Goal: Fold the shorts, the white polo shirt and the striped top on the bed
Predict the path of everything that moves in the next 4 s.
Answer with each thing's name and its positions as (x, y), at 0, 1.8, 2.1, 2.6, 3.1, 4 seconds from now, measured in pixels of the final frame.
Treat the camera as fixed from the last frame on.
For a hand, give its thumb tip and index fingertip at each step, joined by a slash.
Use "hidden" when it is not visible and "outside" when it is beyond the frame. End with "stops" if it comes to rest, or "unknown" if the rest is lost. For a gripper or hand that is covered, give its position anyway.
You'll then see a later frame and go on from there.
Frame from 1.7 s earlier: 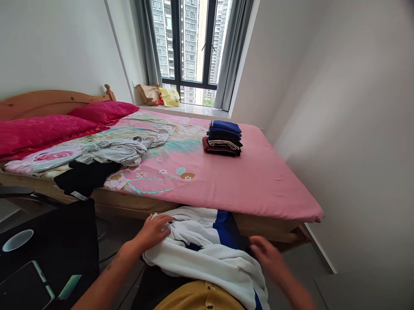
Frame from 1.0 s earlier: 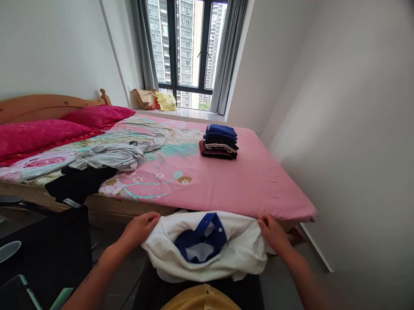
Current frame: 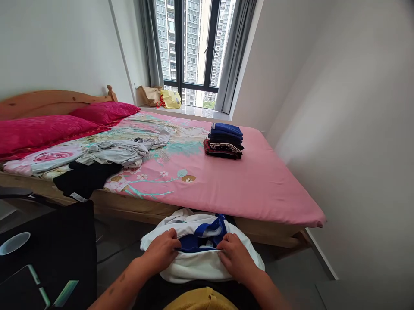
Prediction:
white polo shirt with blue collar: (202, 247) (229, 212) (252, 206) (211, 234) (210, 227) (205, 209)
right hand: (223, 253)/(217, 253) (321, 150)/(303, 160) outside (242, 172)/(239, 169) (242, 203)/(240, 200) (232, 179)/(232, 183)

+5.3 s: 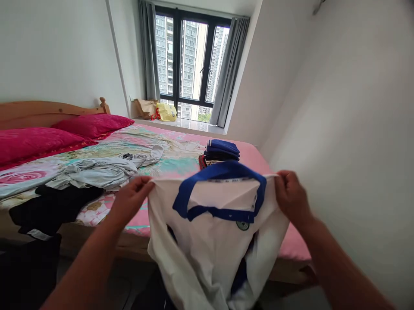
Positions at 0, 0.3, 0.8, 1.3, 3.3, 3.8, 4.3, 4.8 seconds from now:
white polo shirt with blue collar: (215, 237) hidden outside (228, 298) (198, 296) (202, 280) stops

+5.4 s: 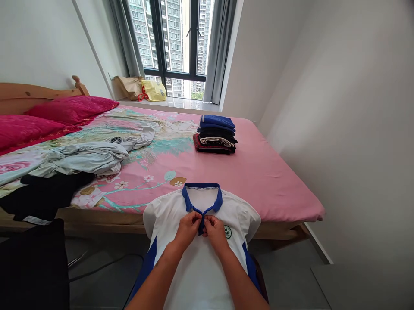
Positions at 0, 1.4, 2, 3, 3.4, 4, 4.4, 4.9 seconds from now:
left hand: (199, 219)/(202, 220) (201, 219)/(200, 220) (198, 210)/(201, 208) stops
right hand: (204, 219)/(203, 219) (204, 222)/(205, 226) (205, 211)/(206, 217) (205, 214)/(206, 212) (205, 214)/(206, 212) (208, 210)/(210, 212) stops

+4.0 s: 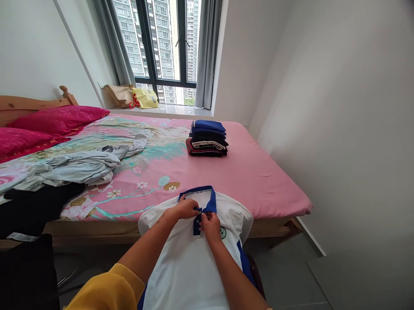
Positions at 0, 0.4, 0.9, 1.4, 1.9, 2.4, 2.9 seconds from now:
left hand: (198, 212)/(199, 213) (198, 213)/(198, 213) (196, 213)/(197, 213) (196, 212)/(195, 214) (195, 210)/(195, 214) (197, 206)/(194, 205) (161, 207)/(161, 206)
right hand: (202, 212)/(205, 214) (202, 215)/(203, 216) (204, 214)/(202, 215) (202, 212)/(201, 217) (201, 212)/(200, 215) (207, 207)/(206, 212) (233, 204)/(232, 200)

